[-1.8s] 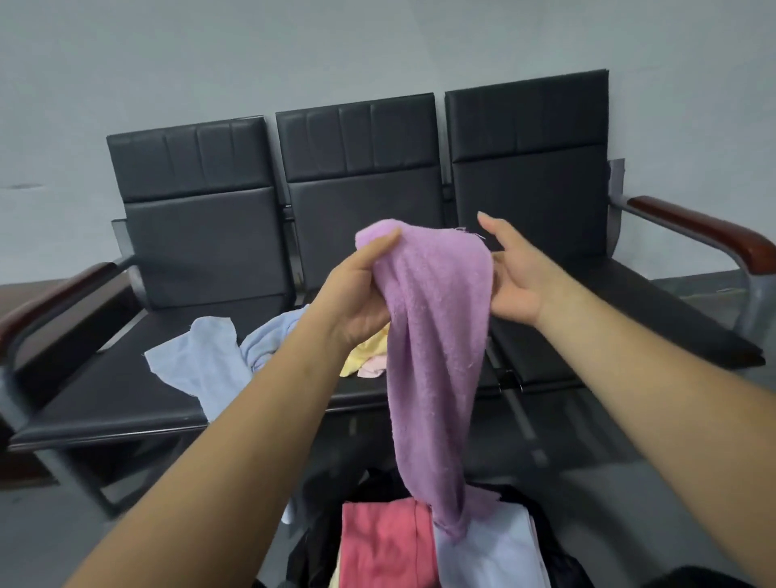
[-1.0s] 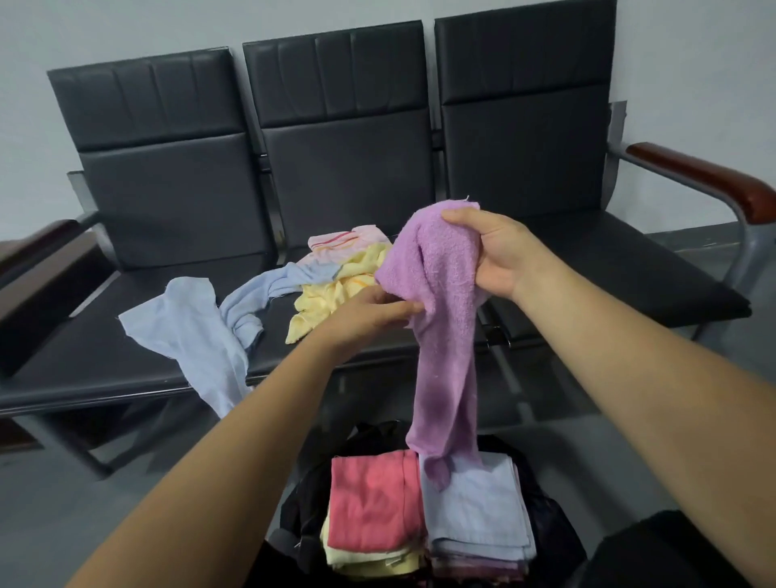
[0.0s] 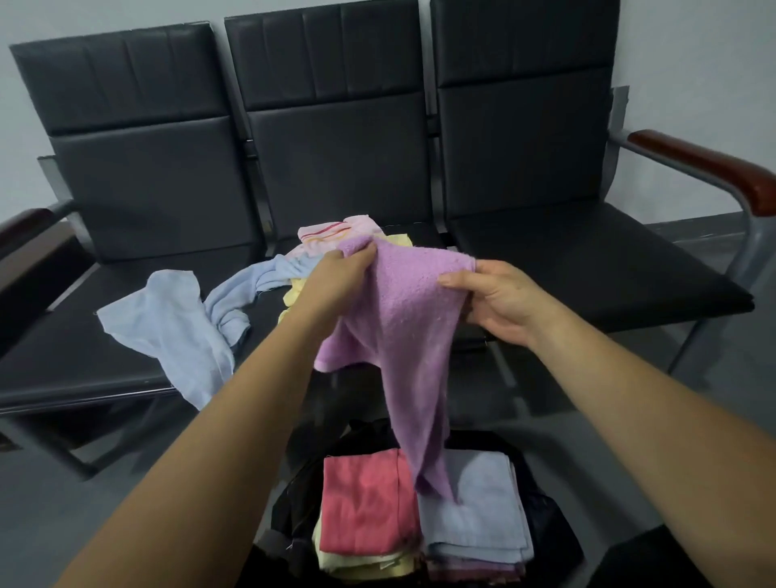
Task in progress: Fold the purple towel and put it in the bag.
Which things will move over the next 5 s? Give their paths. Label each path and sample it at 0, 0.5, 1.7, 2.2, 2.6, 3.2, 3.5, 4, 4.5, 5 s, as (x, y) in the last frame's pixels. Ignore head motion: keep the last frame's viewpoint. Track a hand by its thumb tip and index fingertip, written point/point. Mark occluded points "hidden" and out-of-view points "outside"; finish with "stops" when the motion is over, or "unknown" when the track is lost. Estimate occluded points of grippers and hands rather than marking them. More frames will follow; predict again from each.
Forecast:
purple towel: (410, 333) (420, 336) (412, 320) (412, 317) (415, 325) (439, 334) (446, 323) (415, 379) (429, 350) (429, 392)
left hand: (374, 241)/(366, 256) (372, 274)/(383, 269) (354, 252)/(361, 236) (352, 254)/(352, 242) (351, 245)/(354, 235) (402, 322)/(411, 314) (417, 321)/(425, 325) (376, 286)/(393, 293) (376, 328)/(382, 324) (391, 354)/(399, 341)
right hand: (437, 282)/(428, 275) (443, 248)/(428, 248) (459, 234)/(447, 226) (465, 233)/(457, 230) (452, 240)/(453, 220) (434, 237)/(449, 202) (444, 255)/(458, 227) (460, 286)/(455, 277) (455, 322)/(457, 300) (448, 379)/(443, 342)

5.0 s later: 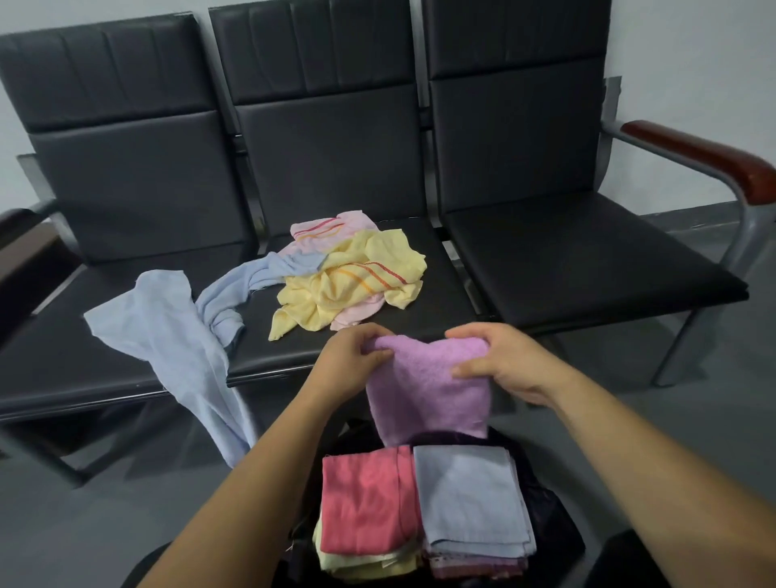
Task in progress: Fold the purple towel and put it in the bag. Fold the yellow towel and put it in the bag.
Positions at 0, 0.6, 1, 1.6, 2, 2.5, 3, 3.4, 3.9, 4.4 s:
purple towel: (429, 388) (416, 372) (383, 392) (362, 500) (365, 497) (362, 479) stops
yellow towel with red and orange stripes: (355, 281) (355, 281) (355, 281) (355, 281) (355, 281) (355, 281) (353, 279) (353, 276) (345, 252) (341, 225)
left hand: (389, 351)/(398, 338) (380, 357)/(371, 330) (335, 340)/(341, 352) (332, 442)/(327, 457) (336, 465)/(327, 478) (323, 331)/(327, 338) (340, 289)/(324, 269) (334, 267)/(329, 273) (308, 198)/(303, 210) (302, 115)/(293, 133)
right hand: (448, 375)/(442, 337) (438, 336)/(442, 326) (418, 357)/(412, 360) (399, 467)/(402, 468) (411, 453)/(410, 458) (379, 305)/(378, 307) (367, 283)/(366, 254) (365, 268)/(371, 266) (369, 207)/(379, 214) (363, 175)/(367, 190)

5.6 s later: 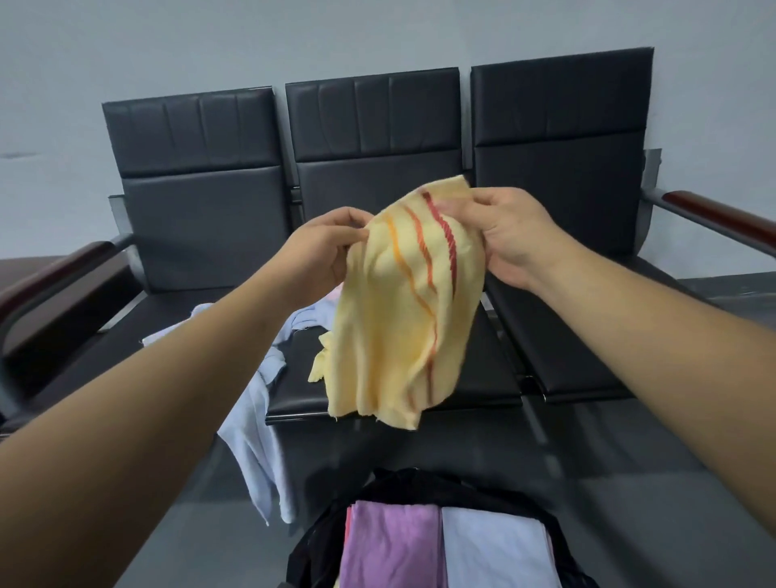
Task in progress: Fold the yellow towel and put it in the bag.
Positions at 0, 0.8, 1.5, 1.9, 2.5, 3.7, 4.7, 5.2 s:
yellow towel with red and orange stripes: (403, 309) (392, 327) (417, 334) (415, 366) (421, 390) (423, 368) (428, 328) (427, 359)
left hand: (366, 238)/(379, 234) (315, 195)/(321, 212) (263, 199)/(279, 213) (306, 207)/(325, 204) (377, 202)/(373, 213) (359, 220)/(348, 243) (382, 183)/(384, 174) (387, 226)/(420, 239)
right hand: (436, 208)/(430, 211) (507, 323)/(508, 329) (523, 169)/(527, 172) (529, 170)/(519, 175) (437, 219)/(426, 224) (475, 239)/(480, 234) (473, 155)/(466, 153) (485, 213)/(466, 226)

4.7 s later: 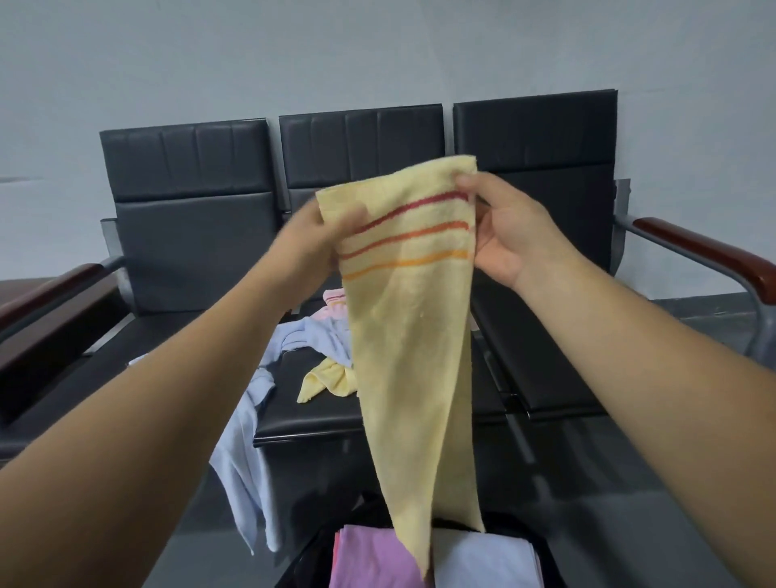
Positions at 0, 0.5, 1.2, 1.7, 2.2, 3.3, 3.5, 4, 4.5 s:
yellow towel with red and orange stripes: (412, 346) (412, 376) (423, 362) (438, 367) (421, 396) (418, 379) (413, 384) (416, 380) (418, 380)
left hand: (369, 212)/(371, 204) (374, 251)/(405, 262) (401, 340)/(402, 333) (421, 365)/(425, 357) (405, 363)/(422, 358) (377, 340)/(389, 336) (369, 317)/(384, 318) (359, 314)/(374, 304) (362, 317)/(370, 311)
right hand: (451, 188)/(444, 186) (464, 239)/(448, 250) (435, 263)/(426, 263) (450, 261)/(441, 259) (456, 303)/(437, 313) (439, 326)/(430, 317) (446, 316)/(438, 306) (456, 309)/(446, 301) (460, 310)/(449, 300)

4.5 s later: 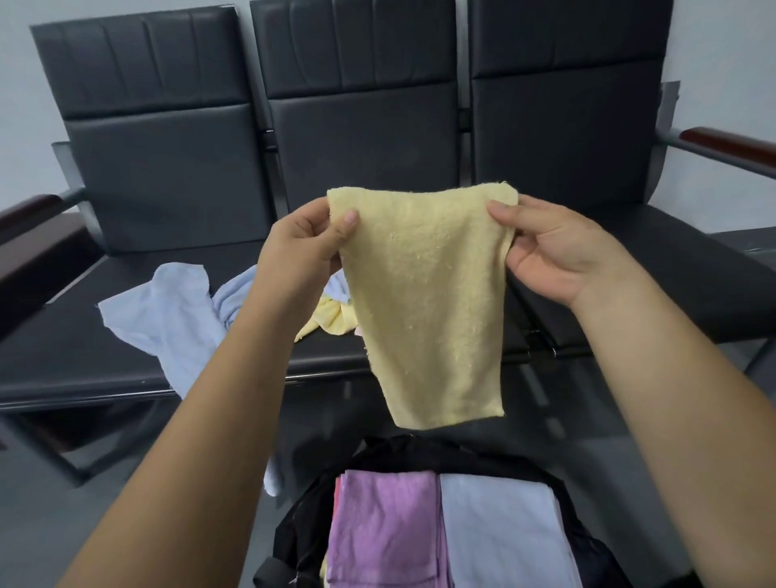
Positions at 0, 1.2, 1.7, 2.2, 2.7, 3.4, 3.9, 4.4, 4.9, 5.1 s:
yellow towel with red and orange stripes: (430, 303) (430, 338) (430, 339) (429, 340) (425, 317) (425, 364) (403, 457) (392, 519) (382, 525) (378, 520)
left hand: (355, 221)/(366, 214) (406, 258)/(423, 249) (394, 287)/(394, 255) (381, 253)/(350, 257) (389, 285)/(378, 280) (389, 305)/(399, 320) (369, 400)/(369, 409) (365, 485)/(357, 490) (352, 516)/(335, 500) (336, 468)/(325, 469)
right hand: (488, 208)/(471, 199) (461, 217)/(455, 221) (445, 279)/(448, 244) (462, 278)/(456, 246) (467, 283)/(463, 274) (454, 315)/(444, 317) (447, 434)/(438, 429) (422, 489)/(431, 496) (430, 505)/(434, 503) (423, 438)/(426, 445)

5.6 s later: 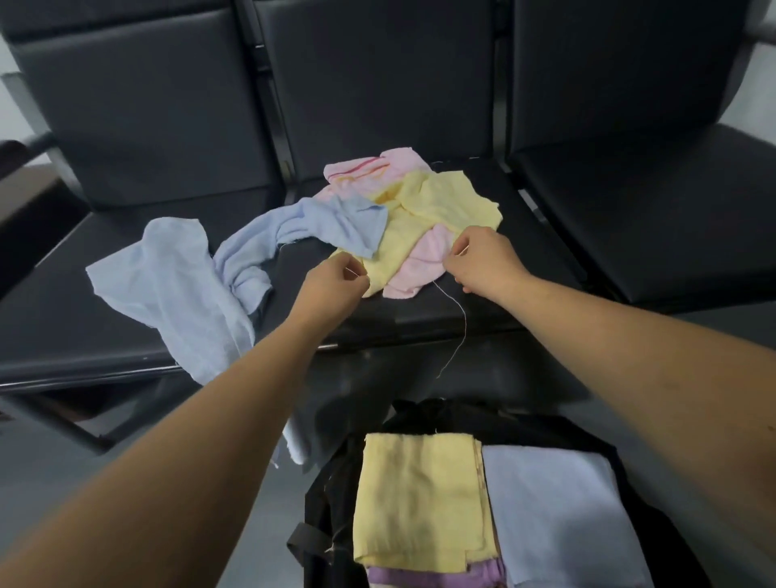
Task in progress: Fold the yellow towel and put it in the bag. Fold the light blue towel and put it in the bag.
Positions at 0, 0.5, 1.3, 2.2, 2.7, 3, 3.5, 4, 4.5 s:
light blue towel: (285, 224) (294, 211) (341, 41) hidden hidden hidden hidden hidden hidden
left hand: (364, 279)/(364, 278) (343, 251)/(348, 245) outside/(344, 6) unknown
right hand: (455, 261)/(457, 260) (387, 240)/(393, 222) (449, 7)/(443, 54) unknown

